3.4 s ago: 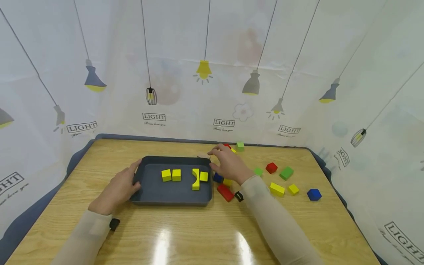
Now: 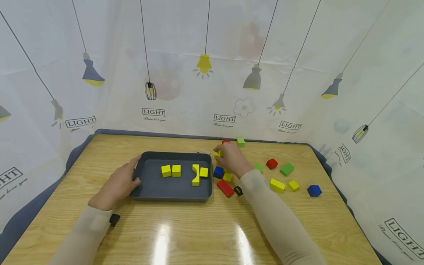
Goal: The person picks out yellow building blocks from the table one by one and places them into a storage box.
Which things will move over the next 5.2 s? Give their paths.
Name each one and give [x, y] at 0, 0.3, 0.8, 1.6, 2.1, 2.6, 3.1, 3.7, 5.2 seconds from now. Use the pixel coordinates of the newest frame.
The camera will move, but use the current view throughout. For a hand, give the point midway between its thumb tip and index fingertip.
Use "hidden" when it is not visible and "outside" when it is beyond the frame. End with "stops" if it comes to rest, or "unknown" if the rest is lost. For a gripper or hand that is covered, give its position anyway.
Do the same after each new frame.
yellow cylinder block: [219, 154] [215, 154] [208, 158] [195, 168] [190, 172] stops
right hand: [215, 154] [213, 154] [205, 157] [193, 167] [190, 169] [193, 168] [202, 162] [218, 150] [229, 145]

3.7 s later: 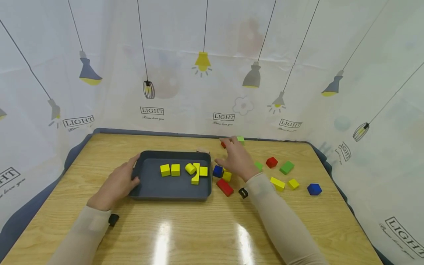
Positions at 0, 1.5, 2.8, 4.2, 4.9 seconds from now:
yellow cube block: hidden [230, 147] [234, 151] [224, 156] [211, 170]
right hand: [218, 149] [228, 144] [230, 150] [221, 155] [206, 171]

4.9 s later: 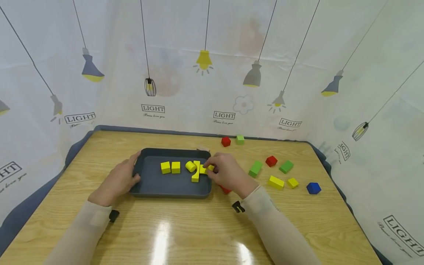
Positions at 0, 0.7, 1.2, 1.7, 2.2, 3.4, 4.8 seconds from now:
yellow cube block: [211, 168] [204, 179] stops
right hand: [207, 169] [203, 176] [212, 166] [219, 164] [223, 163] [221, 163] [223, 160]

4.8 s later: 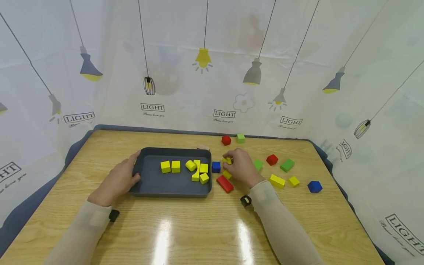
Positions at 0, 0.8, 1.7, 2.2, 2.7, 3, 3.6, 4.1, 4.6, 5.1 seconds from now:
yellow wedge block: [227, 160] [225, 159] [218, 161] [212, 165] [206, 171] [204, 175] [199, 186] [198, 190] stops
right hand: [223, 159] [220, 158] [214, 160] [208, 165] [202, 171] [200, 174] [196, 182] [198, 179] [203, 174] [214, 168]

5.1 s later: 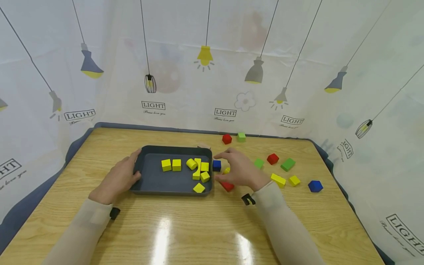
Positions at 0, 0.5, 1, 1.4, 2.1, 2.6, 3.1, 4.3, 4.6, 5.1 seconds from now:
yellow cylinder block: [227, 170] [227, 170] [228, 171] [229, 171] [231, 171] [230, 168] [229, 163] [205, 168] [199, 172] [190, 177]
right hand: [215, 167] [225, 169] [226, 172] [226, 172] [227, 171] [226, 168] [225, 165] [202, 169] [196, 173] [188, 177]

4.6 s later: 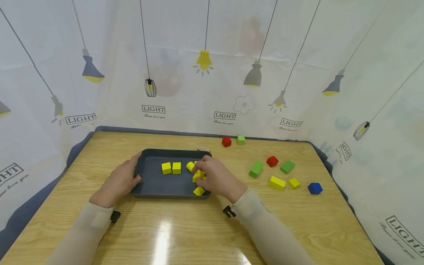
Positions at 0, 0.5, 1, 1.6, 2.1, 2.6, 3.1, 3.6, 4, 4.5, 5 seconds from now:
yellow cylinder block: [199, 174] [189, 180] [186, 183] [187, 188] stops
right hand: [196, 176] [187, 180] [184, 183] [188, 182] [193, 179] [215, 171] [247, 171] [269, 174] [275, 178] [271, 178] [269, 178]

